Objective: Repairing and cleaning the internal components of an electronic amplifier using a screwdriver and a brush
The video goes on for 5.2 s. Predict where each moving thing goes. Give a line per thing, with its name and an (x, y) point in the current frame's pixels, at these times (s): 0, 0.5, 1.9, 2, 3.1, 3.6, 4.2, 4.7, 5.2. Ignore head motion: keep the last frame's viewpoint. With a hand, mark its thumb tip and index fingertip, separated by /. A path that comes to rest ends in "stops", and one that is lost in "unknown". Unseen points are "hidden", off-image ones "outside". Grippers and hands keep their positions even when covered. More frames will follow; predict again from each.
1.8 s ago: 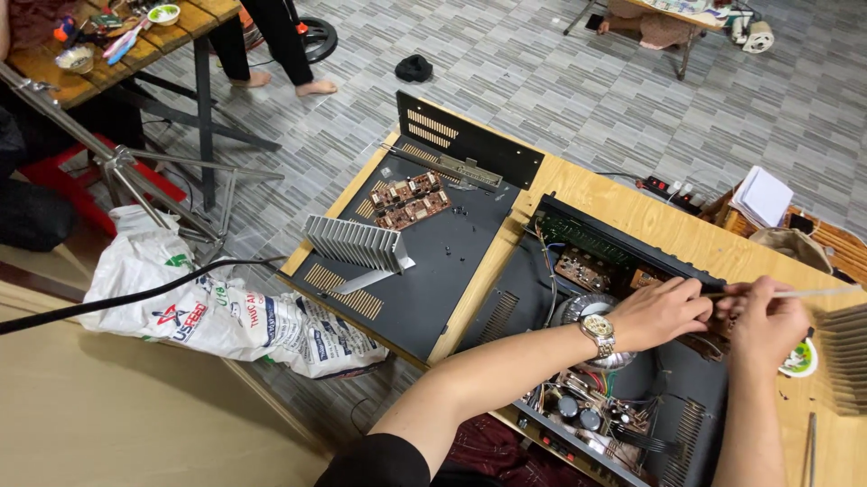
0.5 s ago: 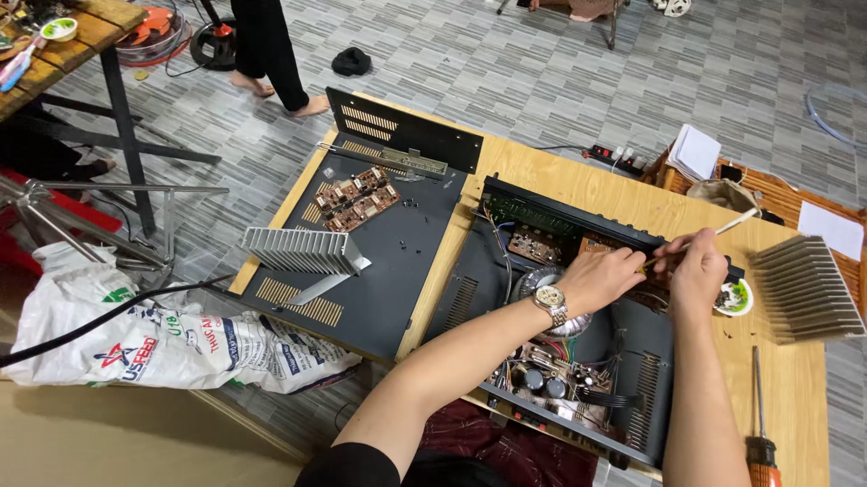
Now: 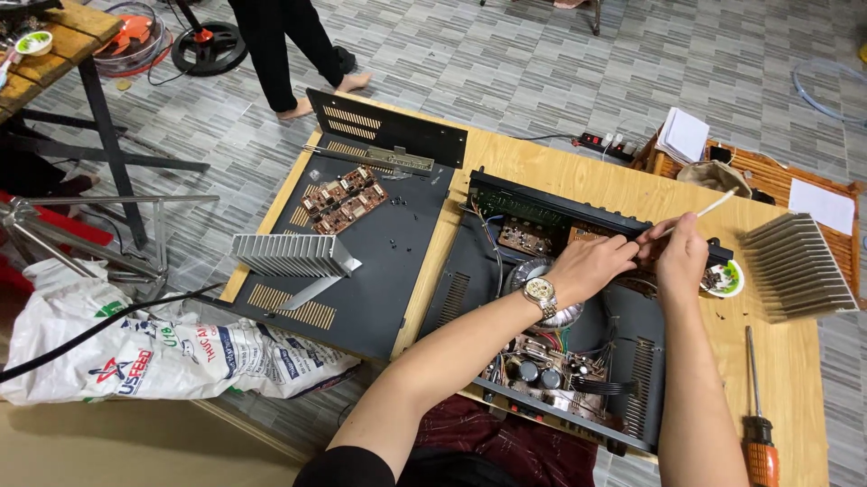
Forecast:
small white-handled paintbrush: (685, 222) (684, 220) (686, 224) (684, 222) (685, 233) (693, 235) (694, 233) (671, 232) (700, 237)
left hand: (633, 268)/(623, 259) (638, 265)/(644, 249) (634, 269)/(633, 254) (635, 272)/(640, 250) (635, 268)/(628, 242) (628, 268)/(634, 252) stops
right hand: (694, 212)/(653, 235) (686, 208)/(649, 239) (696, 211)/(656, 239) (691, 211)/(653, 242) (708, 218)/(667, 232) (730, 225)/(684, 228) (722, 223)/(695, 220) (701, 222)/(680, 224) (725, 229)/(704, 228)

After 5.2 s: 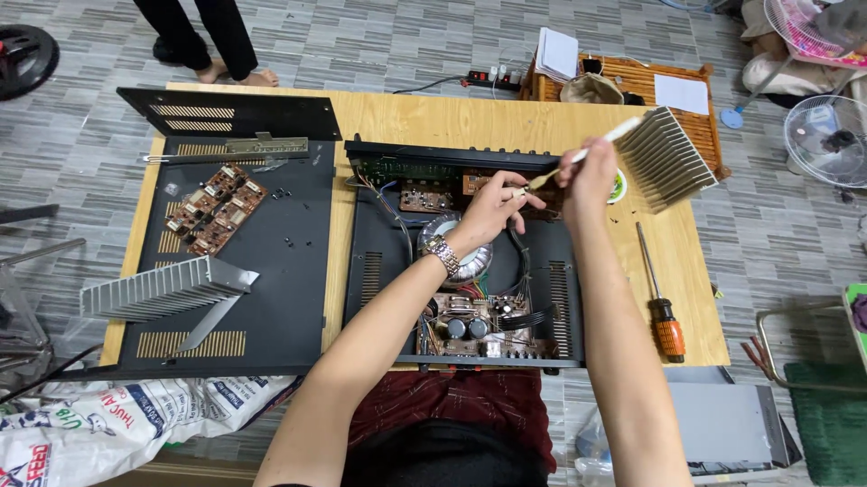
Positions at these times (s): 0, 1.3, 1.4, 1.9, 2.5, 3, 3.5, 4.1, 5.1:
small white-handled paintbrush: (583, 153) (606, 185) (613, 191) (565, 193) (559, 195) stops
left hand: (522, 197)/(525, 182) (513, 196)/(521, 190) (514, 195)/(521, 193) (518, 193)/(527, 191) (516, 190)/(517, 191) (517, 192)/(514, 191) (514, 196)/(512, 191) (514, 198)/(510, 191) (503, 193)/(508, 195)
right hand: (601, 140)/(584, 143) (601, 182)/(596, 184) (596, 186)/(597, 188) (539, 196)/(540, 184) (532, 192)/(537, 194) (527, 190)/(536, 193) (529, 192)/(539, 198) (528, 193)/(535, 194) (527, 194)/(531, 190)

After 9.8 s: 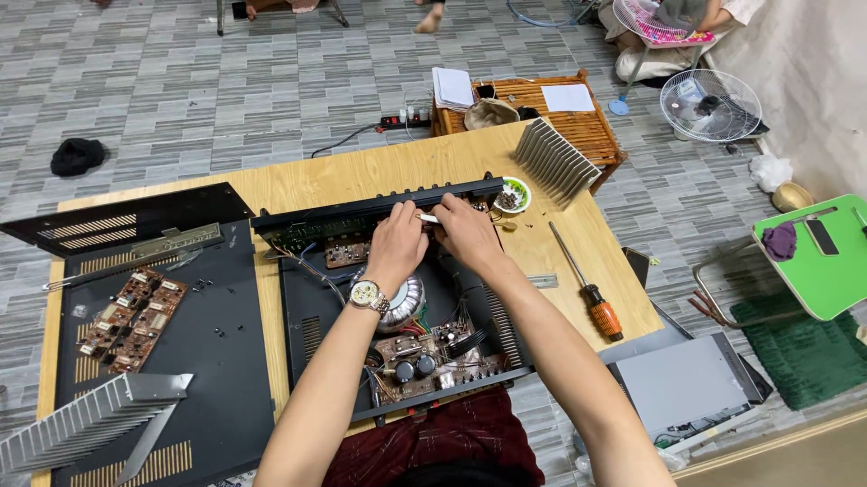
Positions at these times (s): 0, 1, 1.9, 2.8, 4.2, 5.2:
small white-handled paintbrush: (463, 222) (461, 222) (416, 209) (415, 242) (434, 239) (436, 237)
left hand: (422, 235)/(418, 222) (415, 228)/(415, 228) (492, 282)/(478, 278) (482, 280)/(462, 288) (477, 289)/(456, 288) (475, 292)/(456, 291)
right hand: (437, 231)/(441, 223) (441, 228)/(439, 220) (428, 180)/(410, 189) (429, 248)/(417, 240) (447, 252)/(430, 233) (446, 249)/(428, 233)

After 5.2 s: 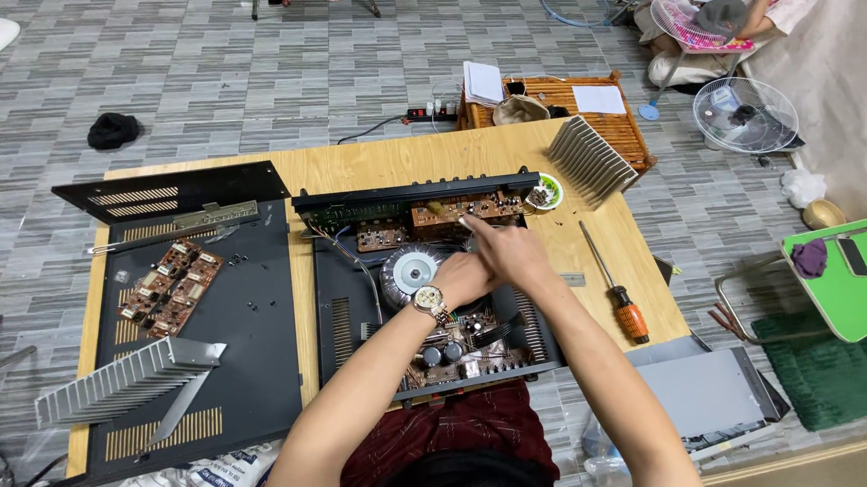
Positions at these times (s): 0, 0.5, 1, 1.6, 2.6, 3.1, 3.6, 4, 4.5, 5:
right hand: (478, 238)/(460, 221) (469, 242)/(453, 230) (474, 243)/(459, 231) (484, 231)/(476, 221) (489, 227)/(492, 221) (480, 237)/(485, 236) (479, 246)/(485, 240) (480, 256)/(463, 233) (482, 250)/(464, 229) (484, 245)/(467, 224)

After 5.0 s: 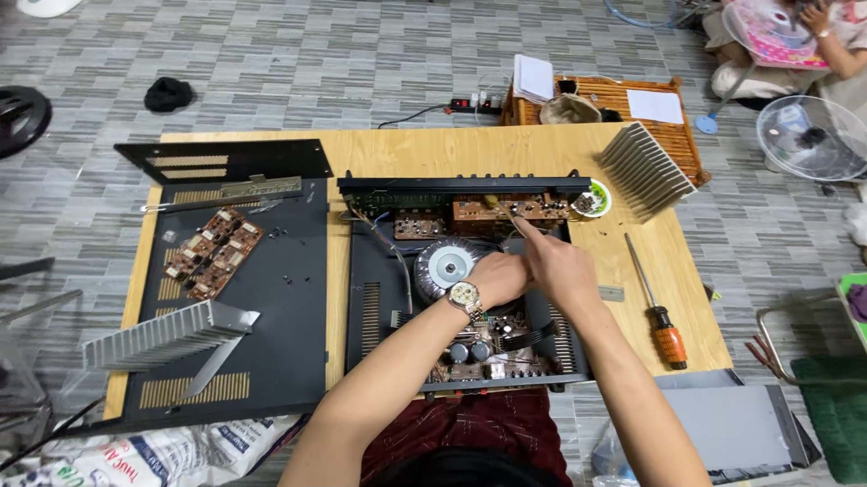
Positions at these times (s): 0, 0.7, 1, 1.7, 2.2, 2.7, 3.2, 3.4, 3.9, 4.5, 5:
small white-handled paintbrush: (518, 223) (515, 230) (508, 234) (510, 233) (511, 232) (500, 241) (512, 233) (504, 239) (528, 227) (555, 221) (553, 225)
right hand: (527, 247)/(512, 224) (526, 251)/(515, 227) (521, 252)/(510, 233) (524, 250)/(511, 229) (523, 250)/(512, 230) (515, 251)/(503, 233) (522, 250)/(512, 231) (518, 252)/(508, 234) (540, 243)/(528, 221) (559, 235)/(559, 223) (558, 240)/(559, 231)

